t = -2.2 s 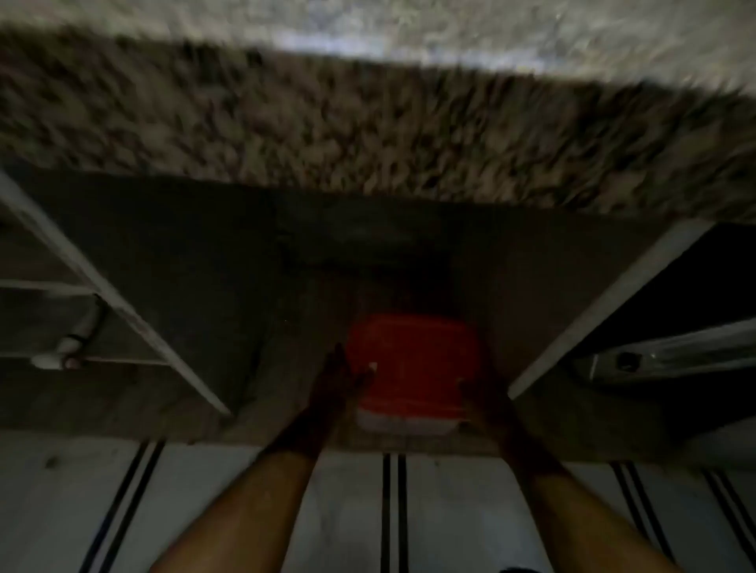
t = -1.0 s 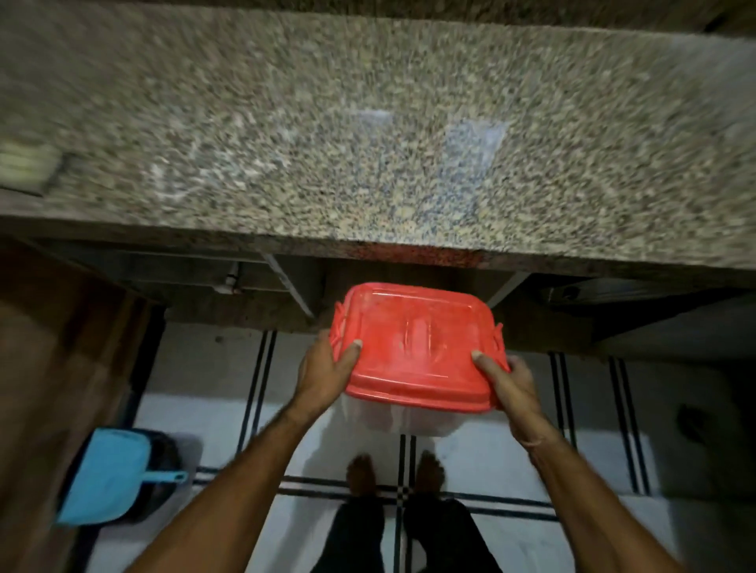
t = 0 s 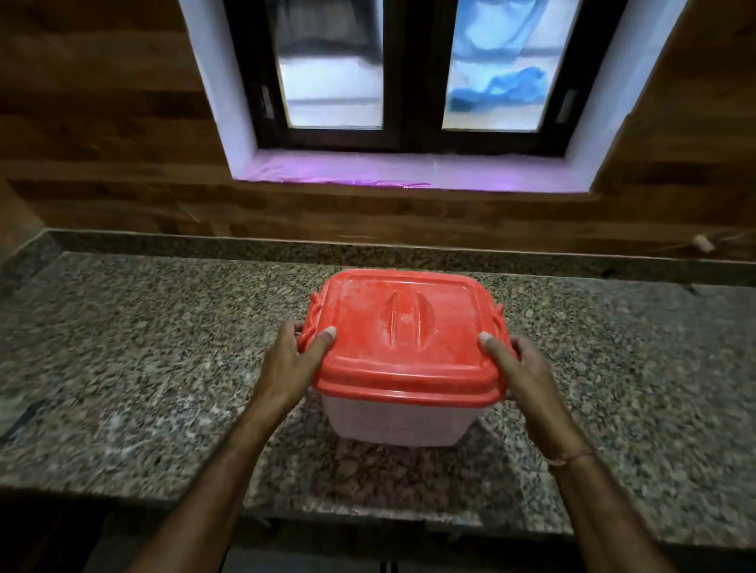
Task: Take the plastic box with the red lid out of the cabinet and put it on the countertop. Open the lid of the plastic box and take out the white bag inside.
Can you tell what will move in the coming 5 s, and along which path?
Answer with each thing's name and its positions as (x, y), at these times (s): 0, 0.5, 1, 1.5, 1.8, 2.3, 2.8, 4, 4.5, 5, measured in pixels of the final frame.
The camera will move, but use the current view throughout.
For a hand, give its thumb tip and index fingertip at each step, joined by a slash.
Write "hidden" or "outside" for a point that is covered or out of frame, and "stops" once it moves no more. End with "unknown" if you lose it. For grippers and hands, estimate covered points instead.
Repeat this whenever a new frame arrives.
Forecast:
red plastic lid: (408, 333) (406, 341) (411, 347) (407, 329) (447, 304) (543, 375) (478, 412) (537, 377) stops
translucent plastic box: (402, 416) (392, 392) (381, 340) stops
left hand: (333, 327)/(314, 328) (295, 289)/(315, 323) (305, 281)/(305, 277) (311, 258)/(290, 243) (369, 239)/(341, 224) (521, 308)/(478, 274) (541, 324)/(495, 281) (297, 319)/(254, 280) outside outside
right hand: (486, 335)/(485, 341) (494, 296)/(477, 332) (468, 294)/(447, 301) (460, 275)/(466, 269) (503, 270)/(518, 262) (651, 348)/(642, 346) (591, 391)/(601, 380) (382, 280)/(386, 258) (93, 192)/(110, 173) outside

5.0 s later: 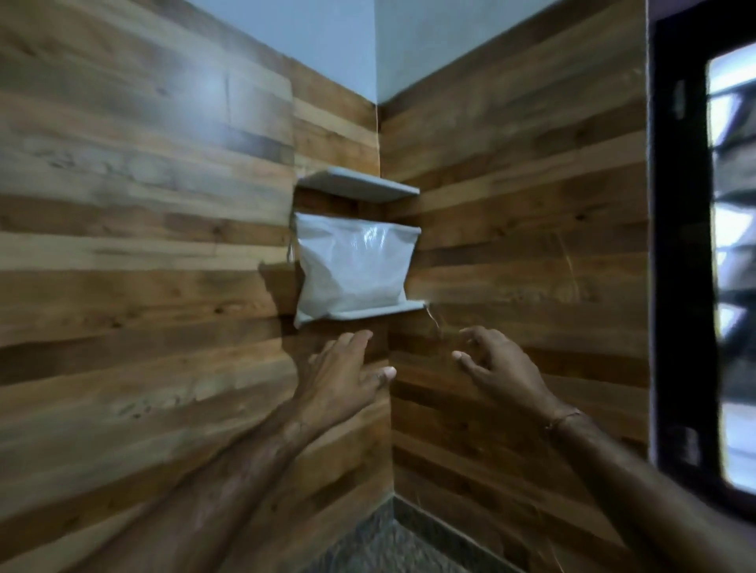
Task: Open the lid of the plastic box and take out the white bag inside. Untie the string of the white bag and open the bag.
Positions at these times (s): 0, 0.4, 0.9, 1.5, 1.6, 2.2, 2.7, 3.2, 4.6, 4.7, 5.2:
white woven bag: (353, 266) (353, 266) (343, 273) (406, 300) (442, 339) outside outside outside outside outside outside
left hand: (393, 364)/(370, 327) (348, 233)/(335, 207) (328, 232)/(312, 230) (368, 237)/(344, 240) (395, 266)/(369, 268) outside outside outside outside outside outside
right hand: (454, 353)/(460, 332) (398, 250)/(398, 230) (383, 242)/(382, 229) (459, 233)/(465, 242) (495, 260)/(514, 271) outside outside outside outside outside outside

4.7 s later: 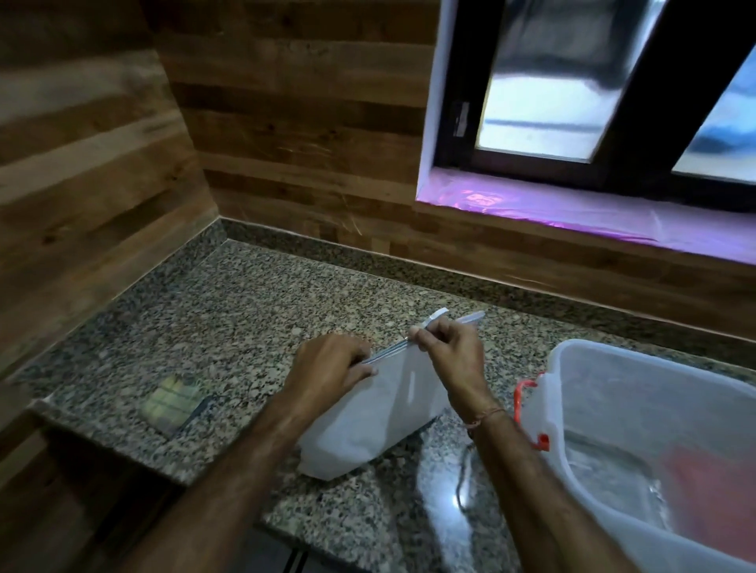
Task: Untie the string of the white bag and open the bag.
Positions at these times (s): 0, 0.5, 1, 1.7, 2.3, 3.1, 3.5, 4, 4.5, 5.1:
white woven bag: (384, 402) (356, 406) (348, 414) (336, 406) (334, 410) (342, 432) (338, 431) (343, 437) (349, 364) (669, 336)
left hand: (378, 362)/(355, 368) (326, 375)/(293, 381) (257, 419)/(248, 422) (251, 404)/(249, 403) (232, 396)/(243, 404) (232, 430)/(245, 426) (260, 408)/(276, 432) (293, 427)/(289, 436) (291, 356)/(294, 359) (599, 317)/(573, 307)
right hand: (411, 327)/(415, 344) (456, 307)/(451, 316) (437, 340)/(436, 344) (437, 365)/(437, 371) (445, 379)/(440, 386) (446, 404)/(437, 390) (384, 388)/(419, 412) (391, 410)/(413, 412) (408, 345)/(415, 343) outside

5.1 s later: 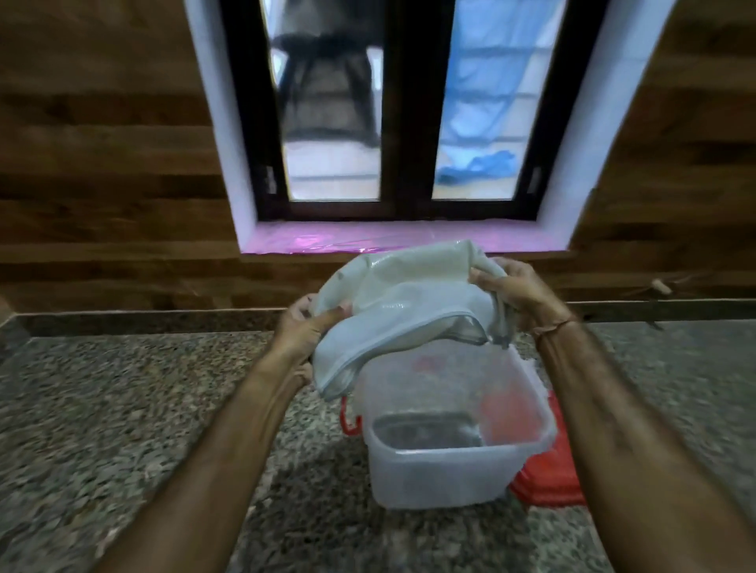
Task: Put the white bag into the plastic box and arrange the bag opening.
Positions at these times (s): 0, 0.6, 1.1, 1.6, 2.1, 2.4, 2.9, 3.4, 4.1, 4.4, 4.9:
white woven bag: (408, 310) (455, 356) (449, 358) (455, 367) (461, 365) (464, 371) (463, 377) (464, 383) (465, 386) (464, 379) (463, 377)
left hand: (354, 308)/(340, 306) (437, 405)/(406, 356) (392, 349)/(359, 316) (389, 353)/(381, 344) (382, 338)/(375, 334) (387, 333)/(381, 333) (378, 341)/(375, 344) (392, 341)/(392, 346) (465, 337)/(452, 339) (457, 330)/(447, 335) (492, 310)/(478, 307)
right hand: (469, 278)/(469, 276) (526, 295)/(501, 311) (512, 315)/(514, 313) (508, 323)/(512, 320) (528, 320)/(533, 313) (524, 328)/(522, 321) (507, 336)/(521, 335) (504, 335)/(520, 334) (500, 324)/(509, 323) (531, 318)/(534, 317) (501, 300)/(507, 297)

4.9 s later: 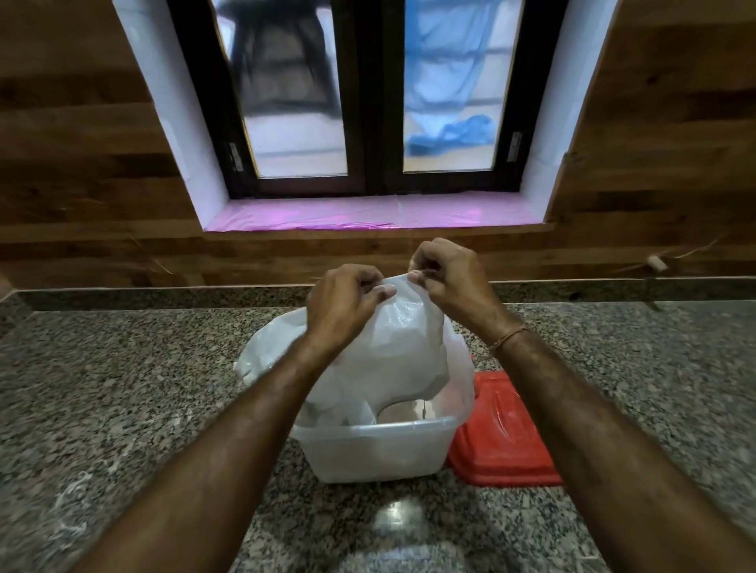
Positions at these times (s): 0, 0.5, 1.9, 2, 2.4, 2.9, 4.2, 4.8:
white woven bag: (364, 354) (370, 343) (373, 354) (373, 355) (376, 356) (374, 351) (369, 338) (373, 329)
left hand: (396, 285)/(386, 283) (385, 273)/(381, 282) (395, 285)/(386, 296) (394, 288)/(385, 298) (395, 289)/(388, 299) (370, 301)/(352, 307) (308, 313)/(294, 301) (303, 341)/(301, 353)
right hand: (412, 276)/(415, 273) (444, 334)/(448, 341) (420, 289)/(433, 283) (416, 293)/(434, 284) (428, 284)/(431, 285) (437, 288)/(443, 293) (358, 265)/(369, 280) (376, 254)/(380, 270)

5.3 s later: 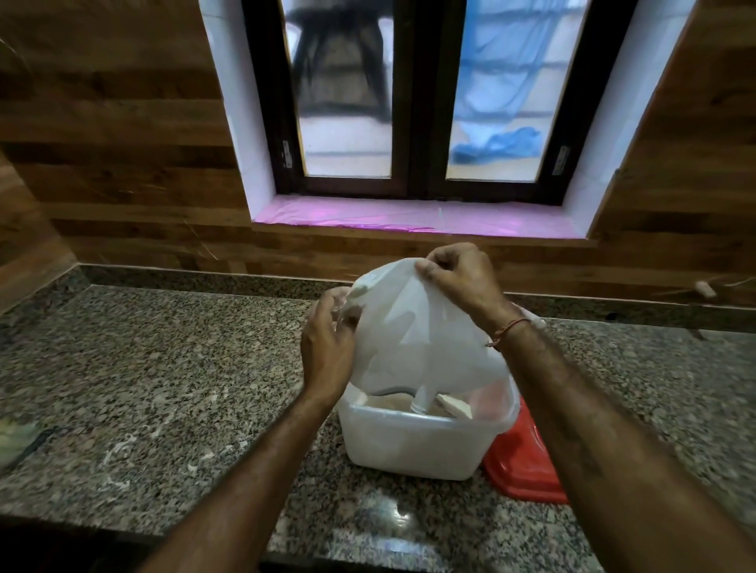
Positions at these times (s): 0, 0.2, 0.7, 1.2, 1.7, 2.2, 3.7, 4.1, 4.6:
white woven bag: (422, 334) (420, 339) (422, 337) (416, 339) (423, 343) (421, 347) (414, 329) (417, 324) (423, 315)
left hand: (359, 299)/(354, 296) (357, 277)/(369, 294) (356, 266)/(374, 282) (349, 270)/(344, 272) (362, 278)/(363, 282) (375, 311)/(371, 287) (344, 303)/(337, 296) (343, 318)/(340, 312) (360, 335)/(351, 332)
right hand: (416, 261)/(421, 277) (408, 271)/(414, 280) (389, 343)/(387, 306) (389, 320)/(393, 315) (385, 330)/(395, 316) (457, 306)/(473, 307) (485, 325)/(477, 297) (494, 286)/(489, 283) (504, 286)/(503, 277)

